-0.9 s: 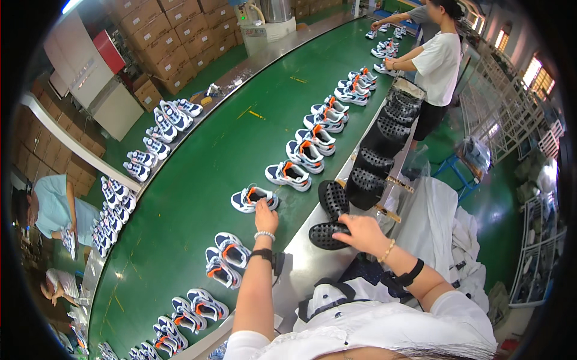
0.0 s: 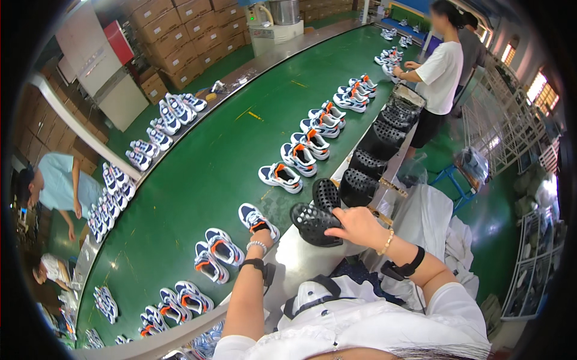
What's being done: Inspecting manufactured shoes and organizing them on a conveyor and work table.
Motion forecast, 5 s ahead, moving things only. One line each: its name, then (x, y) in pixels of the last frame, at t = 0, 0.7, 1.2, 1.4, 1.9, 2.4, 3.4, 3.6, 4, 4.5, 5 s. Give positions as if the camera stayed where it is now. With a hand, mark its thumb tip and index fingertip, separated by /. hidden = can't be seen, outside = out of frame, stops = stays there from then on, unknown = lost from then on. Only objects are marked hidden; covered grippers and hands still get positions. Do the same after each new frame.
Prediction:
white, navy and orange sneaker: (258, 221) (247, 231) (244, 230) (244, 231) (244, 229) (248, 234) (234, 244) stops
white, navy and orange sneaker: (280, 177) (280, 177) (280, 177) (280, 177) (280, 177) (280, 177) (273, 197) (259, 219) (253, 227) (253, 227) (251, 233)
black perforated shoe insert: (316, 223) (257, 236) (254, 232) (252, 233) hidden hidden hidden hidden hidden hidden hidden
black perforated shoe insert: (326, 193) (326, 193) (326, 193) (326, 193) (326, 193) (329, 190) (377, 195) (370, 191) (298, 231) (278, 251) (261, 231)
left hand: (270, 239)/(264, 237) (242, 232)/(235, 228) (246, 236)/(241, 234) (245, 238)/(240, 236) (246, 236)/(242, 234) (251, 234)/(236, 231) (292, 206)/(276, 204) (281, 227)/(268, 229) (259, 225)/(274, 209) (264, 245)/(260, 241) (275, 248)/(262, 239)
right hand: (324, 235)/(338, 220) (261, 240)/(265, 228) (253, 240)/(259, 237) (252, 240)/(258, 236) (250, 237)/(253, 234) (328, 189)/(341, 174) (392, 192)/(379, 190) (388, 188)/(373, 185) (315, 234)/(317, 219) (285, 263)/(297, 249) (265, 239)/(271, 228)

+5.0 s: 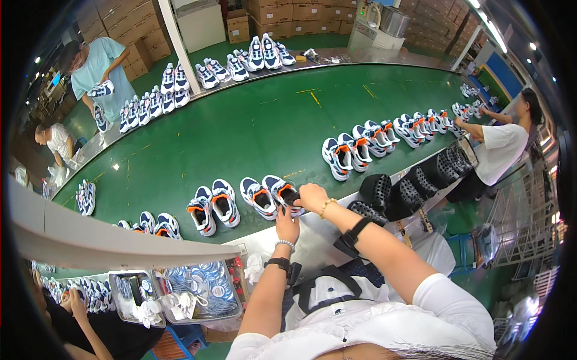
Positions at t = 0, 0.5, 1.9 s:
black perforated shoe insert: (290, 196) (282, 203) (266, 199)
left hand: (294, 217)/(287, 204) (286, 222)/(282, 210) (280, 215)/(276, 205)
right hand: (294, 204)/(304, 198) (280, 204)/(285, 199) (275, 194)/(280, 197)

